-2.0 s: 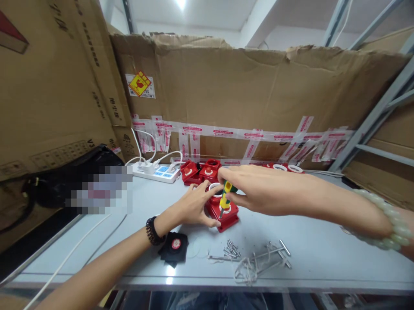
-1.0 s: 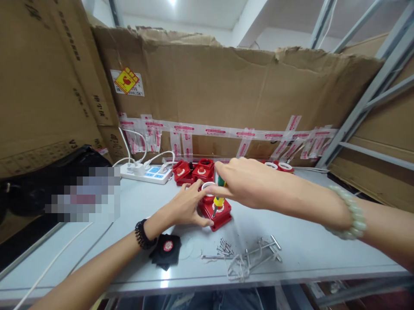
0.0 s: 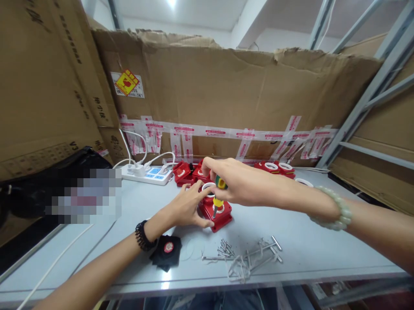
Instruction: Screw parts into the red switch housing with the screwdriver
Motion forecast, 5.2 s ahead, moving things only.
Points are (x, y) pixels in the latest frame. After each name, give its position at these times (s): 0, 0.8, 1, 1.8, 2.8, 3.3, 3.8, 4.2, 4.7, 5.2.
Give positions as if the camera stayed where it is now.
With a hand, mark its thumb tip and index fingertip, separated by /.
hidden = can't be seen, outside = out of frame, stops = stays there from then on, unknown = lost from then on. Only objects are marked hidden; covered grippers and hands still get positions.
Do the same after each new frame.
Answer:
green and yellow screwdriver: (219, 194) (218, 187) (218, 190) (209, 188) (245, 199) (245, 179) (230, 199) (233, 194) (256, 187) (261, 191)
red switch housing cover: (215, 207) (216, 206) (216, 206) (216, 209) (219, 202) (219, 202) (219, 202) (220, 197) (231, 194) (239, 185)
white plastic ring: (208, 189) (208, 189) (208, 189) (208, 189) (208, 189) (208, 189) (211, 189) (211, 186) (215, 187) (222, 177)
left hand: (211, 225)/(215, 193) (211, 225)/(216, 191) (211, 225)/(216, 193) (211, 224)/(213, 199) (231, 237)/(226, 233) (212, 197)/(217, 181) (216, 196)/(217, 180) (217, 192)/(217, 180) (220, 194)/(218, 172) (232, 186)/(224, 170)
right hand: (216, 188)/(211, 182) (219, 190)/(212, 179) (217, 186)/(214, 182) (213, 197)/(214, 188) (243, 202)/(248, 199) (240, 185)/(242, 181) (217, 216)/(229, 202) (218, 211)/(230, 197) (235, 183)/(241, 191) (241, 183)/(247, 194)

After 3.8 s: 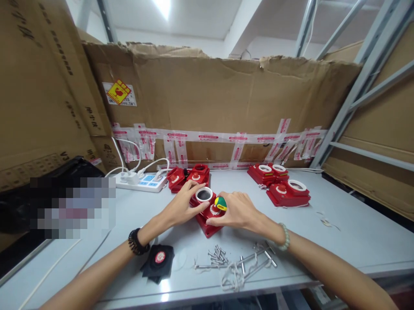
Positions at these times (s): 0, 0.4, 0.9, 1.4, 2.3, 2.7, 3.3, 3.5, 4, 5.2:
green and yellow screwdriver: (221, 204) (225, 199) (243, 191) (248, 196) (237, 205) (235, 213) (236, 215) (236, 215) (232, 226) (237, 218)
red switch housing cover: (209, 208) (210, 203) (216, 200) (223, 190) (216, 188) (211, 190) (212, 190) (211, 191) (208, 196) (214, 193)
white plastic ring: (204, 195) (203, 192) (205, 193) (212, 183) (207, 187) (202, 191) (203, 193) (202, 194) (196, 202) (126, 246)
left hand: (208, 202)/(209, 186) (207, 198)/(208, 186) (208, 200)/(206, 178) (219, 191)/(212, 176) (205, 187)/(202, 175) (207, 205)/(200, 181) (207, 206)/(200, 182) (207, 202)/(201, 187) (193, 184)/(205, 212) (139, 235)/(143, 227)
right hand: (208, 222)/(221, 207) (209, 217)/(221, 202) (223, 188)/(230, 196) (228, 188)/(235, 198) (221, 201)/(225, 204) (219, 206)/(222, 207) (220, 208)/(222, 209) (219, 209)/(222, 210) (217, 216)/(219, 216) (223, 208)/(226, 211)

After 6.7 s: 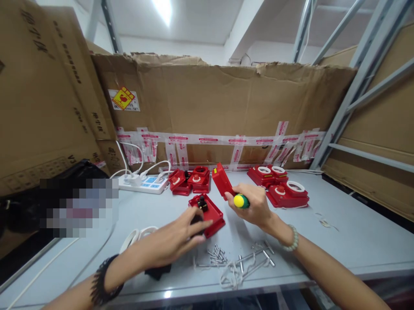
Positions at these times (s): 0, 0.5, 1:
black square plate: (197, 221) (181, 247) (166, 252)
left hand: (201, 235)/(214, 221) (190, 264)/(206, 233) (172, 268)/(184, 236)

